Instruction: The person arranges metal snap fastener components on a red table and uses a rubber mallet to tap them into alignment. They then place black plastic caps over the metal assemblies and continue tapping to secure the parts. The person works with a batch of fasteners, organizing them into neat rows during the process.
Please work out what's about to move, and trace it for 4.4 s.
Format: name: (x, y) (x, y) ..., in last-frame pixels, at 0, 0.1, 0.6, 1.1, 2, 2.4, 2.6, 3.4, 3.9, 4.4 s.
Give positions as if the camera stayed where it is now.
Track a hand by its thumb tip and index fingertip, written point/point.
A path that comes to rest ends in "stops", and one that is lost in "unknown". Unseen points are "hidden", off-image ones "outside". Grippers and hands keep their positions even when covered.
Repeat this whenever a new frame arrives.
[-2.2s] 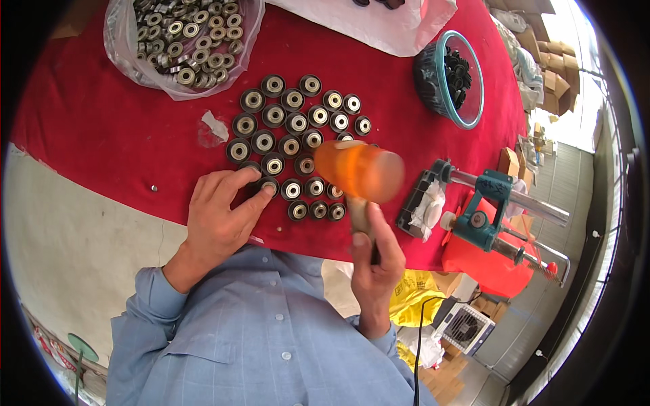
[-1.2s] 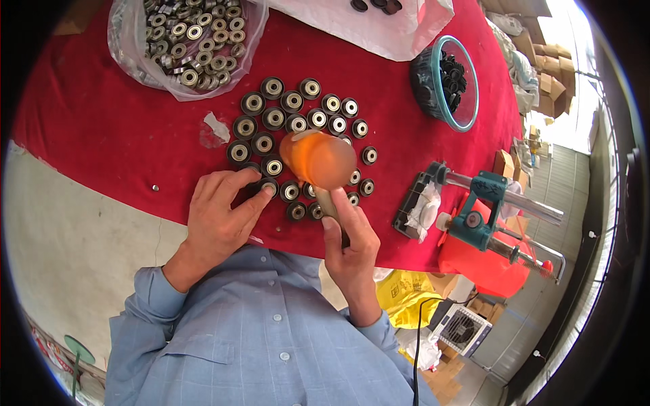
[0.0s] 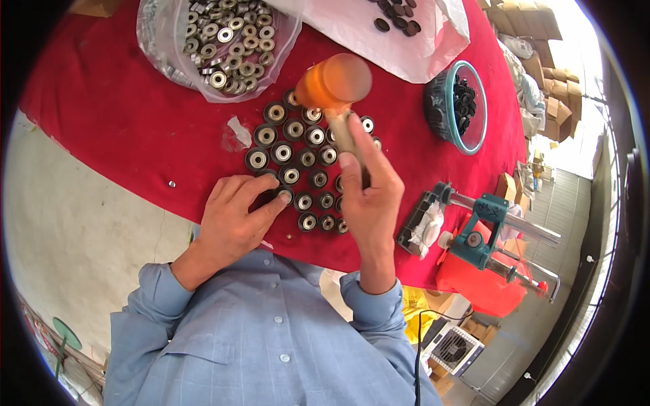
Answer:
orange rubber mallet with wooden handle: (336, 99) (352, 102) (337, 133) (305, 137) (358, 210) (338, 217) (300, 196) (404, 199) (416, 174) (415, 185)
left hand: (273, 208)/(283, 199) (273, 208)/(283, 199) (272, 208)/(284, 197) (271, 210)/(284, 198) (268, 206)/(272, 198) (230, 188)/(230, 184) (235, 188)/(236, 180) (261, 215)/(245, 147) (284, 229)/(275, 142) (297, 213)/(286, 136)
right hand: (345, 159)/(355, 119) (350, 166)/(365, 123) (338, 190)/(347, 152) (322, 195)/(328, 155) (351, 257)/(361, 232) (336, 263)/(346, 233) (319, 246)/(325, 208) (386, 239)/(405, 216) (389, 211)/(414, 190) (352, 180)/(388, 160)

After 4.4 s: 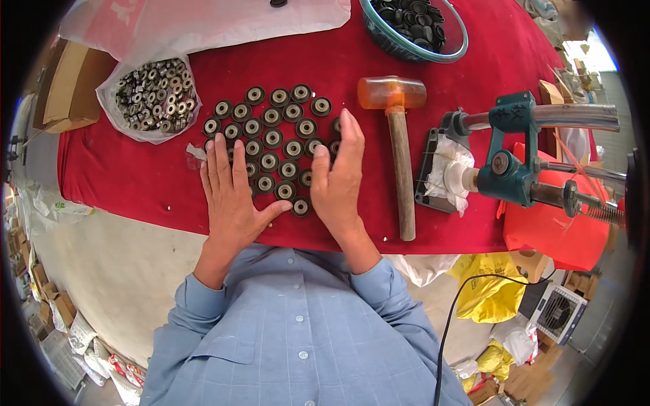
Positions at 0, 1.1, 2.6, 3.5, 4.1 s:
orange rubber mallet with wooden handle: (397, 127) (307, 139) (291, 193) (240, 155) (240, 133)
batch of black-rimmed metal fasteners: (276, 145) (261, 152) stops
left hand: (289, 203)/(236, 140) (241, 198)/(215, 161) (235, 202)/(226, 180) (223, 198)/(205, 173) (219, 198)/(191, 171)
right hand: (320, 151)/(346, 114) (335, 200)/(332, 157) (322, 241)/(316, 205) (284, 201)/(262, 161) (282, 178)/(261, 136)

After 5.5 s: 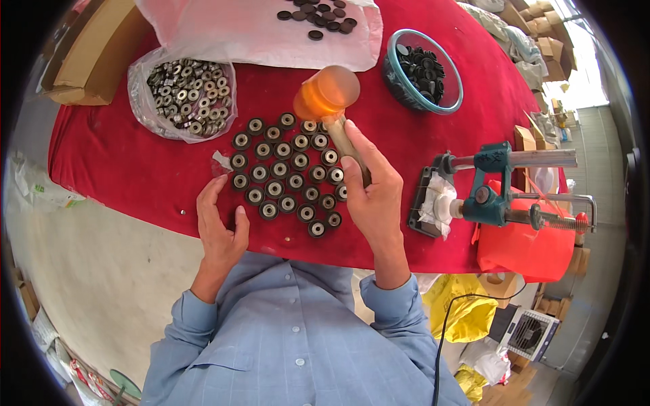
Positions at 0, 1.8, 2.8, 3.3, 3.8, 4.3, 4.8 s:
orange rubber mallet with wooden handle: (331, 110) (363, 166) (387, 217) (359, 233) (332, 235) (306, 209) (301, 168)
right hand: (342, 161)/(343, 124) (375, 213)/(384, 179) (387, 261)/(397, 233) (373, 274)/(379, 244) (349, 274)/(351, 244) (332, 252)/(328, 217) (328, 212)/(326, 176)

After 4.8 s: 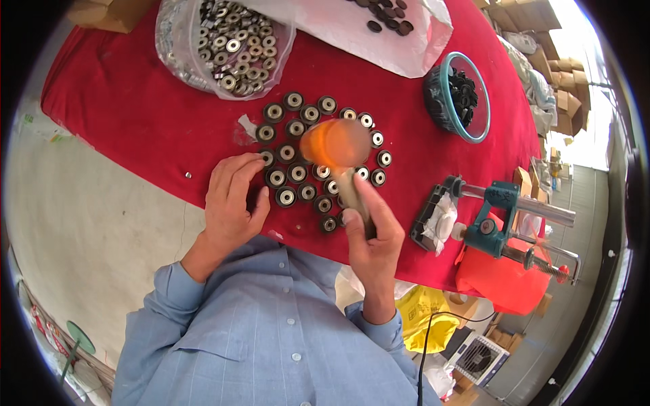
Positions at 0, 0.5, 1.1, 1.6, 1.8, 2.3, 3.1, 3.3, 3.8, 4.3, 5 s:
orange rubber mallet with wooden handle: (339, 158) (322, 137) (120, 147) (110, 78) (114, 77) (118, 74) stops
batch of black-rimmed metal fasteners: (316, 162) (316, 162) (316, 162) (316, 162) (316, 162) (325, 149) (337, 152) (338, 154) (336, 156) (329, 158) (338, 162)
left hand: (260, 189)/(260, 162) (260, 189)/(259, 165) (135, 138)/(134, 130) (117, 64)/(99, 72) (107, 70)/(90, 64) (281, 143)/(269, 87) (310, 127)/(310, 79) (318, 123)/(320, 74) (321, 122)/(334, 83) (321, 125)/(340, 93) (327, 133)/(341, 93)
right hand: (350, 208)/(360, 173) (334, 188)/(342, 150) (238, 221)/(230, 182) (267, 174)/(256, 148) (274, 178)/(266, 152) (297, 220)/(345, 173) (372, 163)/(396, 136) (378, 163)/(395, 137) (374, 163)/(384, 138) (363, 132)/(367, 104) (373, 206)/(390, 177)

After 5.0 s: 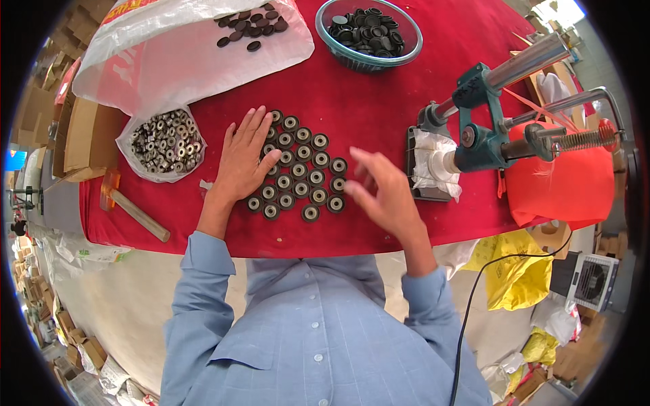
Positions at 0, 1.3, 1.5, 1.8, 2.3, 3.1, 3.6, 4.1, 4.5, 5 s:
large handful of black plastic caps: hidden hidden hidden (367, 34) (364, 34) (319, 66) (281, 131) (274, 147) (285, 152) (267, 155)
left hand: (277, 151)/(269, 113) (234, 125)/(235, 99) (333, 47)/(335, 23) (349, 55)/(361, 14) (361, 54)/(362, 26) (313, 72)/(328, 50) (274, 144)/(282, 111) (261, 149)/(269, 125) (264, 152)/(280, 136) (241, 162)/(243, 139)
right hand: (349, 188)/(350, 153) (363, 126)/(366, 103) (379, 48)/(391, 24) (358, 60)/(374, 14) (364, 50)/(374, 26) (331, 70)/(327, 53) (286, 140)/(289, 117) (277, 157)/(276, 130) (297, 157)/(297, 130) (265, 180)/(256, 157)

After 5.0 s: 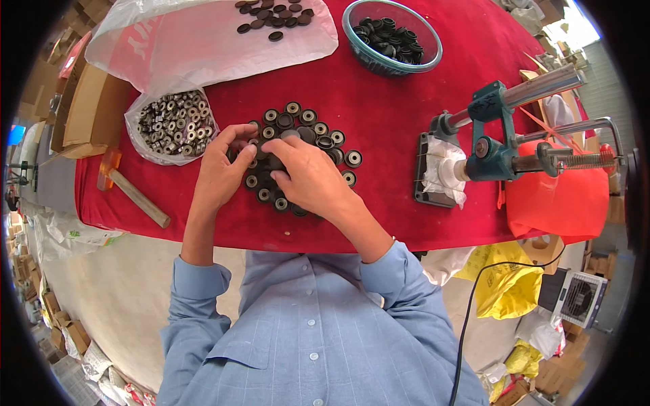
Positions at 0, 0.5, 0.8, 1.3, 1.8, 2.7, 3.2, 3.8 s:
small handful of black plastic caps: hidden hidden hidden hidden (382, 30) (390, 96) (362, 149) (339, 140)
left hand: (252, 151)/(257, 129) (249, 150)/(253, 135) (269, 259)/(267, 253) (282, 229)/(280, 213) (296, 244)/(294, 223) (300, 173)/(301, 145) (281, 134)/(282, 125) (268, 196)/(270, 178)
right hand: (277, 172)/(269, 148) (328, 151)/(324, 133) (362, 182)/(356, 169) (377, 150)/(369, 137) (372, 44)/(383, 24) (383, 82)/(380, 76) (356, 140)/(351, 133) (329, 134)/(328, 122)

